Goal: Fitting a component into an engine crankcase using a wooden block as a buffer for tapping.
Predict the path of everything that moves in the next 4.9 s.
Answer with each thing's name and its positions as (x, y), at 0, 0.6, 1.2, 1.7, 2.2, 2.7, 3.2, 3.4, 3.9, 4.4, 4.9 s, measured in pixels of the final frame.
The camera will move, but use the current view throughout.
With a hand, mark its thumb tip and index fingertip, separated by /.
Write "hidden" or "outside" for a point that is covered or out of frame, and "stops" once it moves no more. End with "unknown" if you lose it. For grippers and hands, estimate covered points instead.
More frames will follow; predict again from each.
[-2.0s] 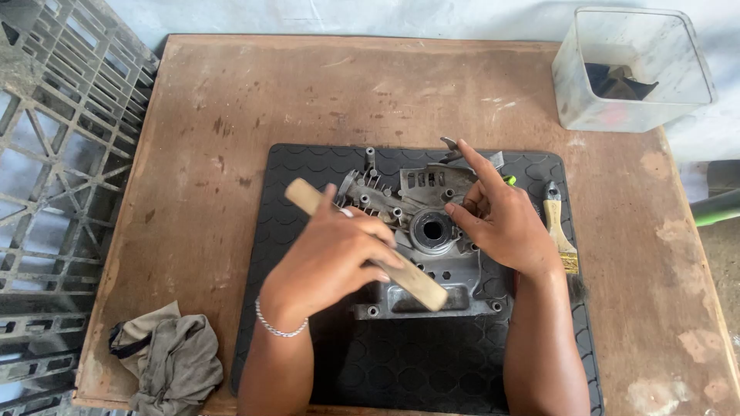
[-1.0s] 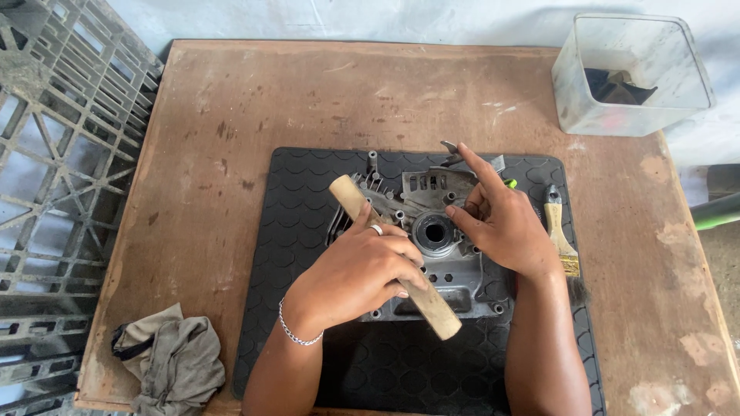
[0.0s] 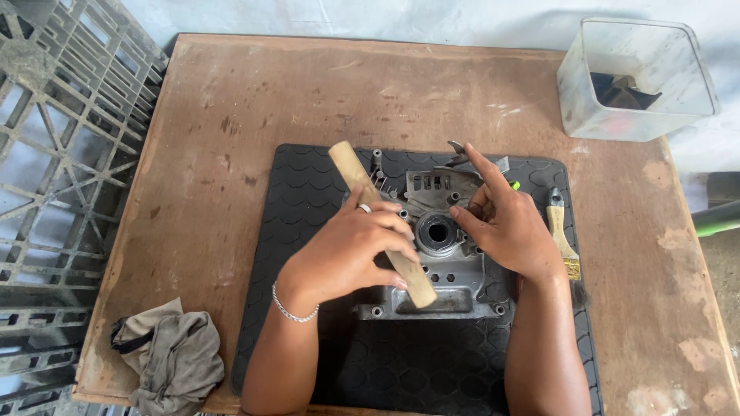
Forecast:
long flat wooden block: (382, 225) (388, 219) (393, 219) (397, 225) (401, 223) (403, 228) (403, 212) (404, 224) (406, 226) (409, 230) (407, 235)
left hand: (401, 292)/(408, 261) (415, 280)/(404, 248) (418, 289)/(410, 255) (422, 294)/(410, 249) (419, 293)/(415, 244) (414, 290)/(414, 255) (412, 277)/(416, 223) (409, 290)/(411, 234) (407, 293)/(413, 237) (408, 298)/(415, 240) (406, 299)/(417, 239)
right hand: (457, 215)/(470, 149) (443, 274)/(433, 255) (426, 310)/(419, 272) (430, 319)/(426, 281) (429, 317)/(424, 279) (430, 319)/(421, 287) (431, 300)/(422, 266) (431, 315)/(421, 280) (431, 321)/(426, 281) (427, 331)/(427, 288) (425, 332)/(426, 292)

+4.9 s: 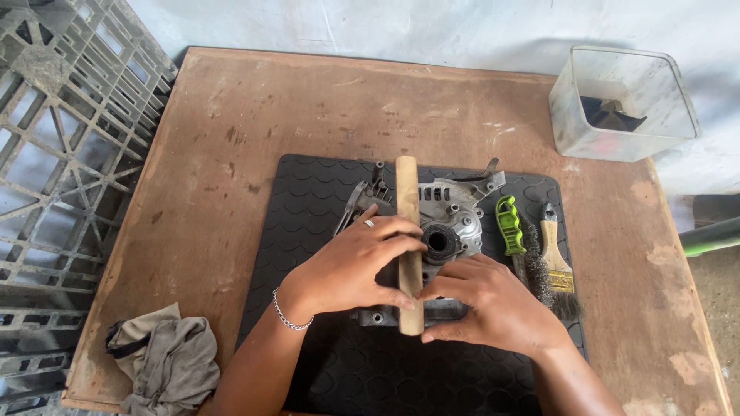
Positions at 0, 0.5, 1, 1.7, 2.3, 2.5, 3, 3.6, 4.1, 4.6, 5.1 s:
long flat wooden block: (408, 246) (410, 243) (409, 235) (406, 239) (397, 229) (398, 236) (405, 239) (395, 221) (398, 225) (402, 235) (396, 220)
left hand: (406, 309)/(417, 250) (409, 315)/(419, 249) (404, 304)/(418, 240) (401, 314)/(416, 245) (403, 301)/(410, 224) (404, 310)/(409, 232) (408, 312)/(415, 240) (405, 289)/(406, 218) (405, 295)/(411, 224) (407, 310)/(418, 234) (406, 291)/(408, 217)
right hand: (424, 342)/(426, 303) (422, 347)/(428, 303) (426, 329)/(425, 293) (424, 340)/(425, 301) (425, 317)/(419, 285) (427, 330)/(420, 296) (427, 333)/(426, 302) (422, 306)/(415, 275) (429, 317)/(419, 281) (423, 327)/(419, 292) (427, 307)/(415, 274)

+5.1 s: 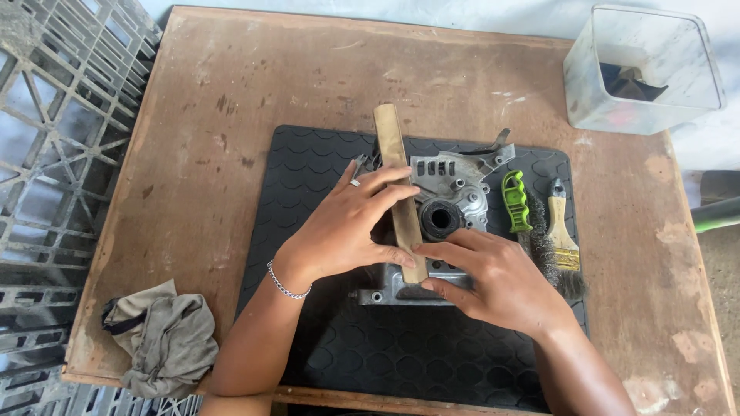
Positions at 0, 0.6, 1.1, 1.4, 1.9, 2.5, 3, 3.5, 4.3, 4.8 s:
long flat wooden block: (400, 194) (408, 210) (409, 208) (411, 215) (403, 199) (410, 215) (408, 213) (401, 198) stops
left hand: (409, 269)/(413, 191) (412, 289)/(423, 214) (413, 287)/(423, 208) (413, 297)/(428, 220) (409, 275)/(417, 198) (406, 295)/(423, 222) (402, 287)/(422, 214) (405, 273)/(414, 197) (410, 273)/(415, 195) (409, 277)/(417, 196)
right hand: (431, 286)/(419, 252) (433, 313)/(422, 275) (433, 302)/(421, 269) (433, 316)/(423, 281) (427, 291)/(416, 261) (429, 317)/(424, 283) (425, 309)/(419, 275) (424, 293)/(415, 260) (431, 290)/(421, 249) (432, 306)/(422, 252)

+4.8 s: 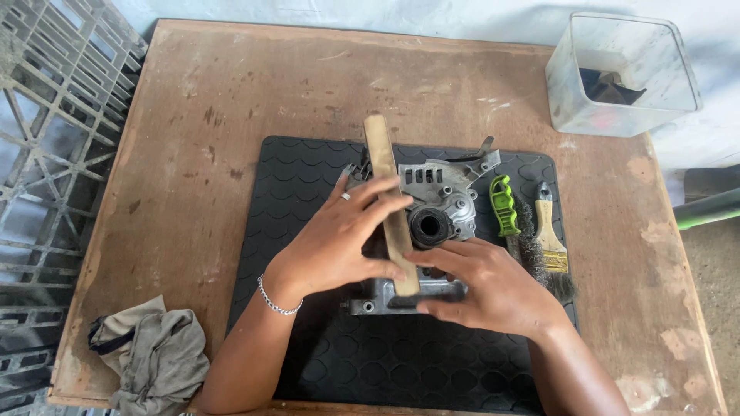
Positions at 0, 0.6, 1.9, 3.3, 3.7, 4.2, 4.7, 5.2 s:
long flat wooden block: (391, 206) (397, 212) (392, 207) (397, 209) (394, 201) (396, 206) (405, 226) (402, 218)
left hand: (400, 282)/(406, 200) (402, 289)/(412, 213) (401, 280)/(406, 207) (403, 289)/(412, 210) (403, 280)/(409, 203) (403, 287)/(414, 206) (398, 309)/(422, 232) (405, 294)/(419, 218)
right hand: (424, 310)/(412, 257) (421, 308)/(413, 269) (419, 301)/(410, 258) (419, 305)/(411, 262) (420, 297)/(414, 254) (420, 301)/(414, 263) (421, 325)/(418, 288) (421, 313)/(414, 271)

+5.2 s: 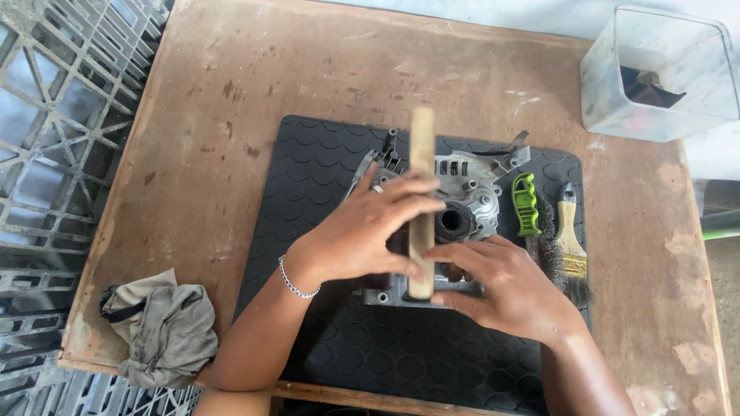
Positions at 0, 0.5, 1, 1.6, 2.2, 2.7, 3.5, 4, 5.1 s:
long flat wooden block: (422, 203) (418, 190) (422, 209) (420, 197) (423, 205) (424, 208) (469, 202) (489, 203) (496, 203)
left hand: (419, 282)/(440, 205) (419, 272)/(433, 190) (415, 293)/(441, 212) (421, 280)/(440, 199) (414, 286)/(441, 205) (413, 290)/(442, 204) (444, 283)/(460, 184) (461, 247)/(454, 198) (429, 216)/(423, 190)
right hand: (435, 303)/(431, 260) (436, 290)/(429, 239) (439, 312)/(430, 267) (439, 299)/(432, 252) (439, 307)/(431, 268) (443, 311)/(432, 272) (446, 285)/(434, 226) (454, 270)/(457, 210) (450, 273)/(451, 216)

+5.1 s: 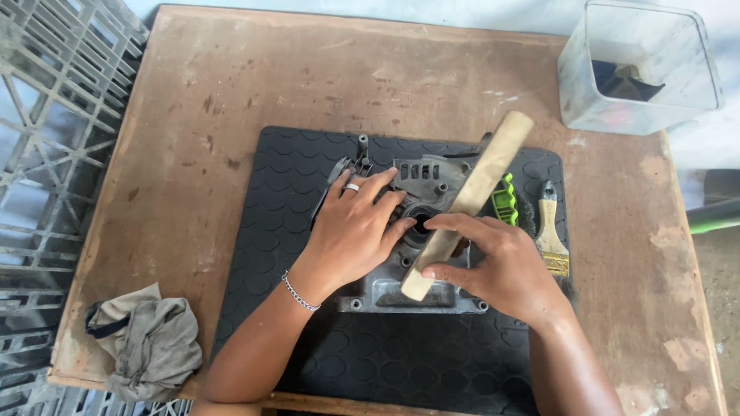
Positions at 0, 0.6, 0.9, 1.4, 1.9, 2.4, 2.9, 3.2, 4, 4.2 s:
long flat wooden block: (467, 206) (451, 194) (444, 191) (434, 207) (448, 197) (452, 189) (465, 185) (451, 196) (456, 202) (460, 203)
left hand: (407, 222)/(400, 195) (404, 207)/(388, 198) stops
right hand: (425, 277)/(424, 221) (417, 272)/(411, 221) (420, 265)/(411, 215) (417, 283)/(404, 233) (421, 272)/(412, 223) (423, 265)/(420, 211) (428, 267)/(425, 212) (425, 274)/(418, 227) (418, 277)/(418, 228) (420, 276)/(425, 224)

